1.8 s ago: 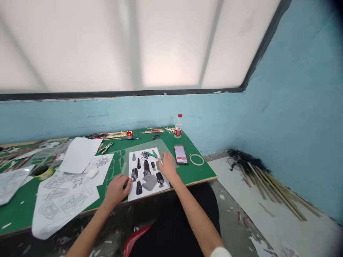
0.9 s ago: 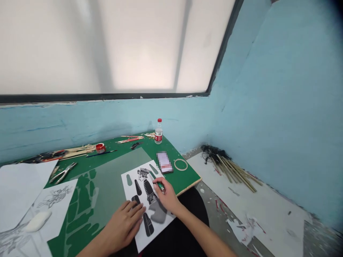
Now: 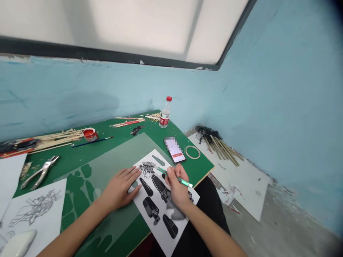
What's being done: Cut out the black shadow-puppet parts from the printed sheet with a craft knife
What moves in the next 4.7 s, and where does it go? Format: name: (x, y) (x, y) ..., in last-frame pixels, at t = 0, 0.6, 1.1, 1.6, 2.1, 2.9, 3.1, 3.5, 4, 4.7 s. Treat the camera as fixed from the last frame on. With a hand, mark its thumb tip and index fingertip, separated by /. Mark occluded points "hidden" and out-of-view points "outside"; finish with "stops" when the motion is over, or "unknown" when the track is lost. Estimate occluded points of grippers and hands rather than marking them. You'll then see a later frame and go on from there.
green craft knife: (175, 178) (169, 186) (158, 188) (158, 191) (158, 193) (157, 194) (157, 194) stops
white sheet printed with black puppet parts: (163, 198) (163, 200) (163, 193) stops
left hand: (140, 185)/(143, 172) (138, 186)/(145, 174) (145, 194)/(148, 174) (142, 193)/(148, 174) (143, 196)/(149, 173) (143, 196)/(149, 173) (143, 196)/(149, 173) (140, 190)/(149, 172) (140, 190)/(149, 172) (140, 185)/(148, 173)
right hand: (170, 167)/(174, 176) (171, 171)/(163, 190) (146, 179)/(154, 190) (147, 182)/(153, 193) (146, 184)/(153, 195) (146, 185)/(153, 195) (146, 185)/(152, 195) (146, 186)/(152, 196) stops

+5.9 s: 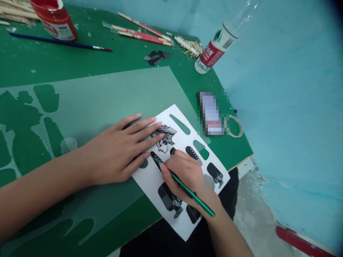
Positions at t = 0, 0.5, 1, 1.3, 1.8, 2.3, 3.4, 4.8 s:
green craft knife: (185, 188) (186, 190) (187, 192) (187, 192) (188, 193) (189, 195) (190, 197) (192, 200)
right hand: (162, 163)/(171, 183) (163, 164)/(173, 183) (163, 165)/(172, 184) (164, 166)/(172, 185) (164, 166)/(172, 186) (164, 168)/(171, 187) (166, 169)/(174, 189) (168, 172)/(175, 193)

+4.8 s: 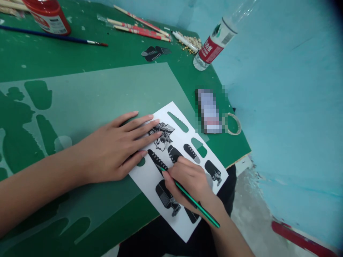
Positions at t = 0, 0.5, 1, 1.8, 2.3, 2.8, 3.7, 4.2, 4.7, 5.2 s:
green craft knife: (190, 198) (190, 199) (191, 200) (192, 203) (193, 204) (193, 206) (195, 208) (196, 211) (198, 214) (199, 215)
right hand: (165, 170)/(173, 190) (166, 171)/(173, 191) (167, 172)/(175, 193) (168, 175)/(174, 195) (169, 176)/(175, 196) (169, 178)/(176, 198) (171, 179)/(177, 201) (172, 181)/(177, 202) (174, 182)/(178, 203) (174, 184)/(179, 204)

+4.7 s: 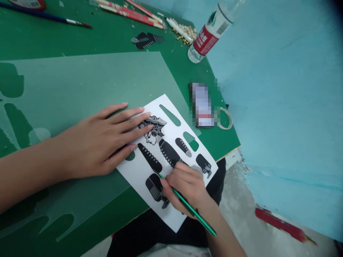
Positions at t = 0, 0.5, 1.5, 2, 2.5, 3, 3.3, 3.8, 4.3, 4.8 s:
green craft knife: (187, 205) (188, 206) (189, 206) (190, 207) (195, 179) (172, 171) (170, 174) (169, 175) stops
white sheet printed with black puppet parts: (168, 158) (168, 158) (168, 158) (168, 158) (163, 160) (150, 152) stops
left hand: (134, 143)/(155, 128) (134, 145)/(155, 129) (133, 144)/(154, 129) (133, 145)/(155, 129) (137, 140)/(150, 120) (143, 164)/(149, 122) stops
right hand: (164, 175)/(168, 196) (164, 177)/(169, 197) (165, 178)/(170, 198) (166, 179)/(170, 198) (175, 160)/(173, 182) (149, 152)/(163, 172) (148, 153)/(157, 174) (147, 152)/(156, 173) (146, 154)/(155, 174) (145, 155)/(156, 175)

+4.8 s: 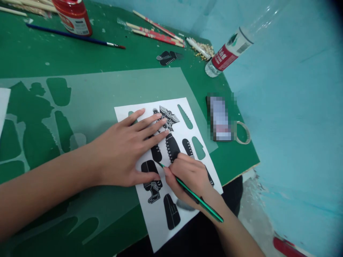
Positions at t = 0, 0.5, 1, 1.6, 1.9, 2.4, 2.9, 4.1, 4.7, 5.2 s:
green craft knife: (190, 192) (191, 192) (187, 200) (189, 195) (188, 198) (188, 194) (188, 195) (185, 202) (187, 197) (189, 195)
white sheet printed with black puppet parts: (169, 161) (169, 162) (169, 169) (168, 168) (168, 169) (168, 169) (167, 168) (165, 174) stops
left hand: (161, 175)/(168, 132) (161, 175)/(168, 133) (162, 177)/(167, 135) (160, 171)/(168, 140) (163, 176)/(171, 141) (162, 176)/(171, 141) (161, 176)/(170, 140) (159, 177)/(172, 140) (161, 178)/(170, 142) (160, 179)/(169, 142)
right hand: (166, 166)/(176, 188) (166, 166)/(178, 187) (165, 168)/(174, 193) (165, 166)/(172, 188) (166, 166)/(172, 189) (167, 167)/(173, 189) (167, 167)/(173, 188) (165, 170)/(169, 192) (165, 169)/(172, 188) (165, 169)/(173, 188)

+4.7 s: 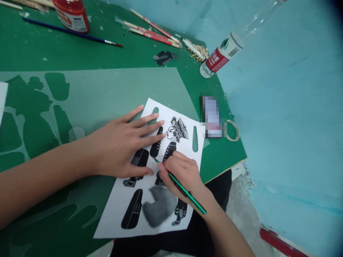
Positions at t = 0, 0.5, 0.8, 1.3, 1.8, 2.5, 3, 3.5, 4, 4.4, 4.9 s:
green craft knife: (180, 186) (181, 185) (183, 182) (184, 181) (185, 183) (186, 176) (186, 179) (187, 179) (181, 192) (187, 179) (188, 178)
white sheet printed with black puppet parts: (160, 167) (160, 166) (160, 166) (160, 167) (160, 167) (152, 176) (153, 176) (153, 176) (146, 181) stops
left hand: (156, 170)/(165, 138) (155, 171)/(165, 138) (155, 170)/(164, 138) (154, 171)/(163, 138) (155, 170)/(165, 138) (152, 175)/(165, 143) (152, 175)/(165, 143) (151, 174)/(165, 142) (150, 175)/(165, 147) stops
right hand: (160, 161)/(166, 179) (160, 162)/(167, 179) (161, 161)/(168, 177) (161, 162)/(168, 177) (161, 162)/(170, 179) (162, 161)/(172, 177) (163, 162)/(173, 177) (163, 163)/(176, 179) (162, 165)/(168, 185) (164, 163)/(173, 177) (164, 163)/(173, 178)

